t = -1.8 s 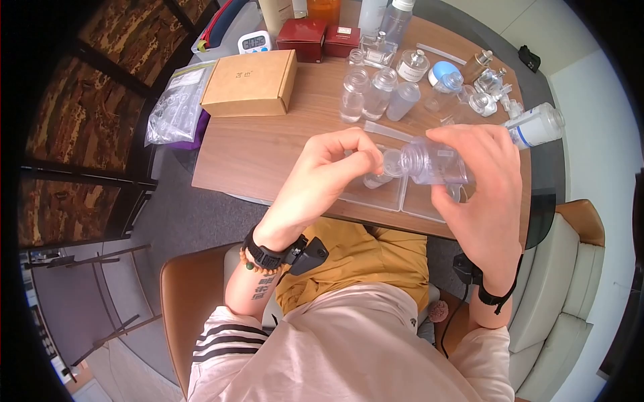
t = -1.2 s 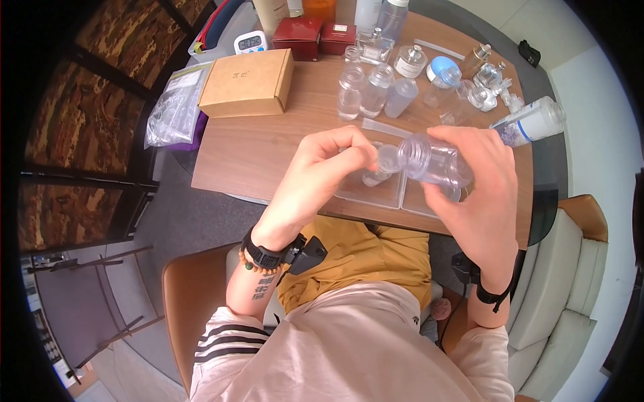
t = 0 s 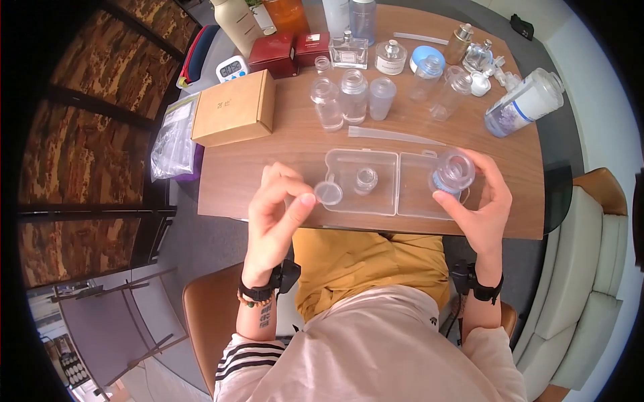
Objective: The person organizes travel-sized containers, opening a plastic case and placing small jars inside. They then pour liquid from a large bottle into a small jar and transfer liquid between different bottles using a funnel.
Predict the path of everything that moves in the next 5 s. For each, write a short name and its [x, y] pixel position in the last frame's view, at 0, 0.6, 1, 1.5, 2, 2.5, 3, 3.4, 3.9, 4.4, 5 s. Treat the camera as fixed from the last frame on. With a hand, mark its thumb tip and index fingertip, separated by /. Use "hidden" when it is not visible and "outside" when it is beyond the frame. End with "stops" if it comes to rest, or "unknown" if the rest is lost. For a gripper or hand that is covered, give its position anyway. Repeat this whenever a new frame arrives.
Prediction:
clear bottle with pale blue label: [450, 175] [440, 184] stops
small clear funnel: [328, 193] [350, 193] [341, 193] stops
small clear vial: [365, 181] [365, 181] [365, 181] [363, 184] [366, 184] [315, 140] [300, 120] [304, 119] stops
left hand: [313, 197]/[312, 201] [333, 205]/[330, 199] [364, 206]/[349, 166] [369, 200]/[360, 171] [368, 201]/[362, 173] [328, 159]/[310, 139] [310, 136]/[290, 122] [313, 137]/[291, 122] [252, 148]/[268, 172] [270, 145]/[273, 153] [294, 164]/[294, 162]
right hand: [439, 192]/[457, 153] [431, 199]/[444, 161] [431, 198]/[447, 157] [429, 200]/[447, 160] stops

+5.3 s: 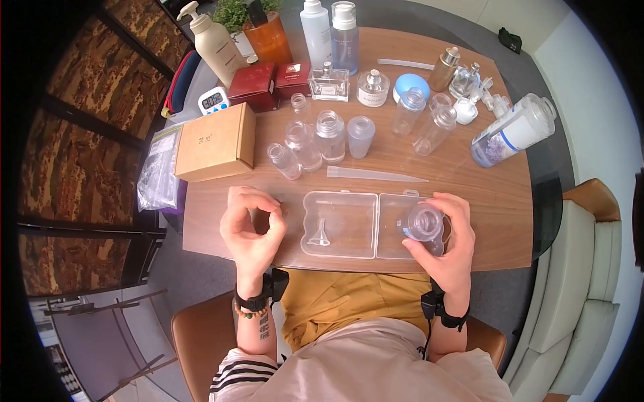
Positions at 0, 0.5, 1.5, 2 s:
left hand: [275, 211]/[273, 209] [278, 216]/[275, 216] [273, 202]/[276, 192] [270, 206]/[276, 191]

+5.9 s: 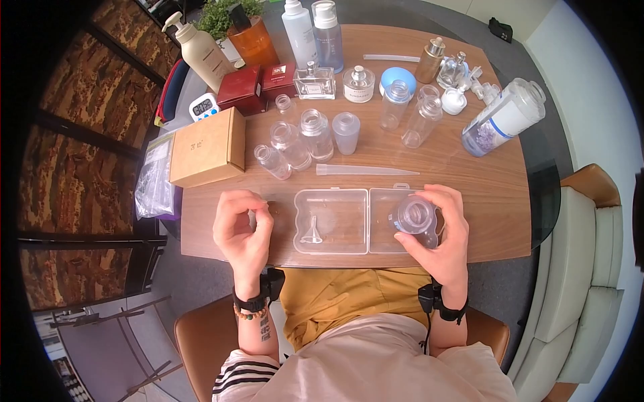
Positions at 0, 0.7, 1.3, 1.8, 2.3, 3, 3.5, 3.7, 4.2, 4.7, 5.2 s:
left hand: [263, 206]/[260, 204] [264, 212]/[261, 206] [267, 214]/[264, 209] [263, 214]/[267, 219] [253, 210]/[261, 228] [228, 213]/[242, 243] [226, 207]/[240, 230] [185, 188]/[196, 219] [259, 96]/[278, 80] [269, 116]/[295, 97] [279, 119]/[295, 99]

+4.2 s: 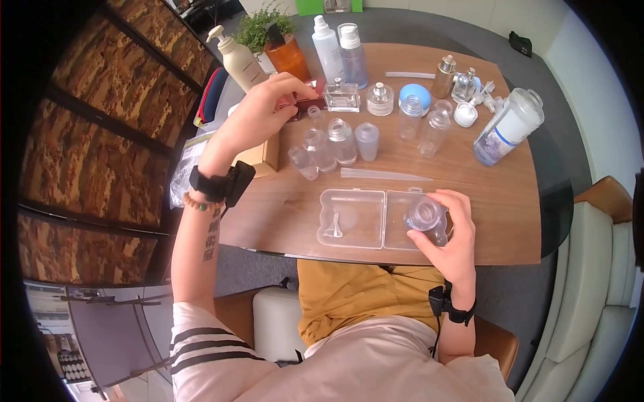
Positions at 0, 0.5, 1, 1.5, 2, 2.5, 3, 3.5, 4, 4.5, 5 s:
small clear vial: [317, 118] [317, 118] hidden hidden hidden hidden hidden hidden [384, 48] [323, 187] [361, 217]
left hand: [293, 105]/[310, 93] [302, 124]/[324, 108] [310, 127]/[324, 110] [318, 96]/[323, 92] [388, 98]/[362, 116] [398, 98]/[364, 118] [399, 116]/[360, 125] [366, 113]/[355, 122] [351, 69]/[374, 69] [325, 229]/[312, 216] [361, 232]/[356, 208]

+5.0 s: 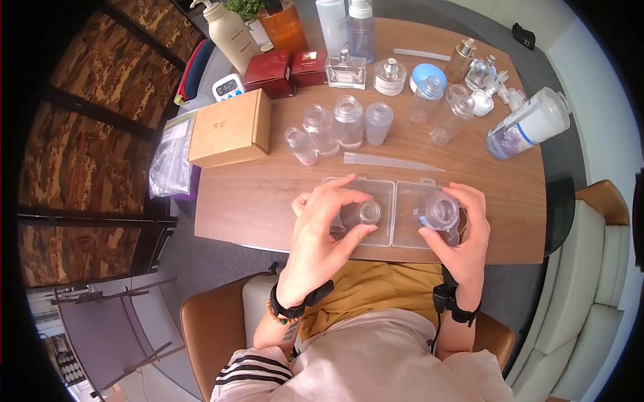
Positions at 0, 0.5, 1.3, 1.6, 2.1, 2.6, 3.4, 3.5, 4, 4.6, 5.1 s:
clear bottle with pale blue label: [439, 212] [438, 212] [439, 212] [439, 211] [440, 213] [440, 217] [423, 202] [421, 202] [416, 200] [415, 196] [415, 195]
small clear funnel: [336, 223] [336, 223] [343, 222] [330, 223] [352, 202] [367, 202] stops
left hand: [368, 229]/[364, 202] [343, 239]/[332, 202] [331, 237]/[328, 233] [319, 231]/[315, 233] [332, 209]/[337, 219] [351, 204]/[350, 216] [343, 210]/[350, 219] stops
right hand: [425, 229]/[445, 192] [425, 229]/[446, 192] [425, 229]/[445, 192] [425, 228]/[447, 191] [427, 227]/[448, 194] [426, 233]/[449, 196] [427, 222]/[416, 179] [429, 222]/[413, 179] [437, 218]/[408, 178] [435, 213]/[404, 178] [439, 213]/[403, 173]

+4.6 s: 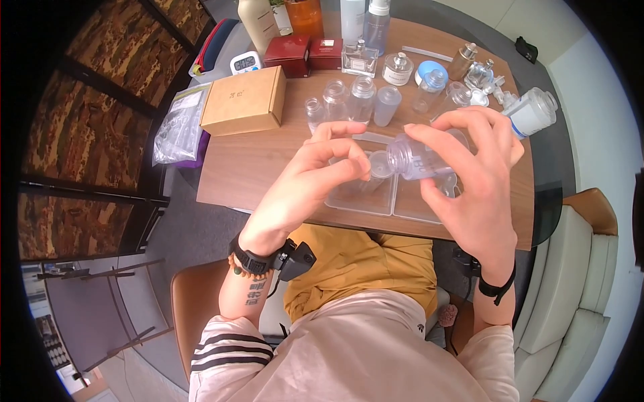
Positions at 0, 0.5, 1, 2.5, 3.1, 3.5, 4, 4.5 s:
right hand: [438, 175]/[415, 137] [442, 176]/[415, 134] [446, 175]/[418, 134] [440, 172]/[410, 131] [443, 171]/[410, 132] [441, 170]/[415, 129] [439, 166]/[413, 128] [445, 163]/[407, 130]

